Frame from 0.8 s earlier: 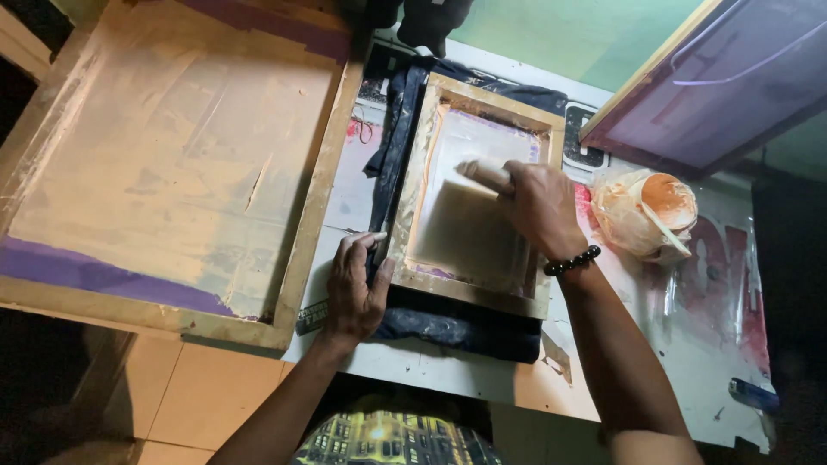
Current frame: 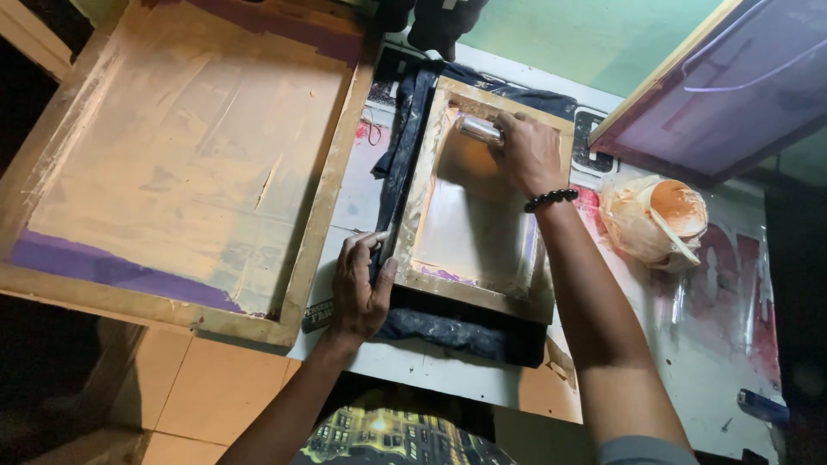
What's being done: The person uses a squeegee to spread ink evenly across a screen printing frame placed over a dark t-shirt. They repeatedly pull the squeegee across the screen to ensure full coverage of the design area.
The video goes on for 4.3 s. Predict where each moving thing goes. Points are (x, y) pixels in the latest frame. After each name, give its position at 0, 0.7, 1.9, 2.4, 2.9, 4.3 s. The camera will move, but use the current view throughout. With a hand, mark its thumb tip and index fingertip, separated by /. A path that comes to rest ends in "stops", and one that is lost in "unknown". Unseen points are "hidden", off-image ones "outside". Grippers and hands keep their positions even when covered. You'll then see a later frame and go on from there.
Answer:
small metal-handled squeegee: (496, 134) (492, 171) (493, 196) (495, 197) (504, 146) (522, 151)
left hand: (392, 258)/(387, 236) (393, 258)/(387, 237) (413, 291)/(399, 268) (412, 298)/(383, 272) (402, 295)/(388, 276) (434, 282)/(401, 267)
right hand: (497, 148)/(499, 133) (496, 181)/(494, 171) (506, 216)/(501, 196) (507, 213)/(503, 197) (505, 158)/(508, 138) (527, 175)/(537, 166)

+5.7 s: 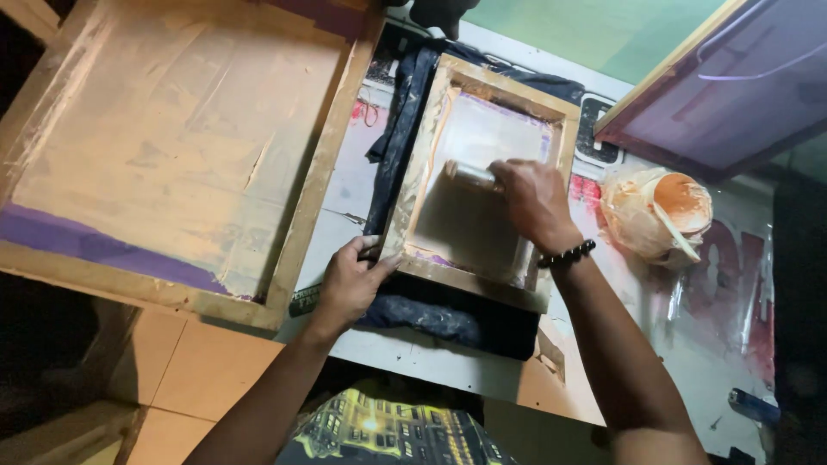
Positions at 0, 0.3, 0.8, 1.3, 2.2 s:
small metal-handled squeegee: (483, 180) (504, 137) (517, 112) (476, 179) (482, 243)
right hand: (500, 190)/(498, 184) (517, 146)/(511, 134) (527, 132)/(531, 119) (487, 192)/(495, 187) (489, 251)/(489, 229)

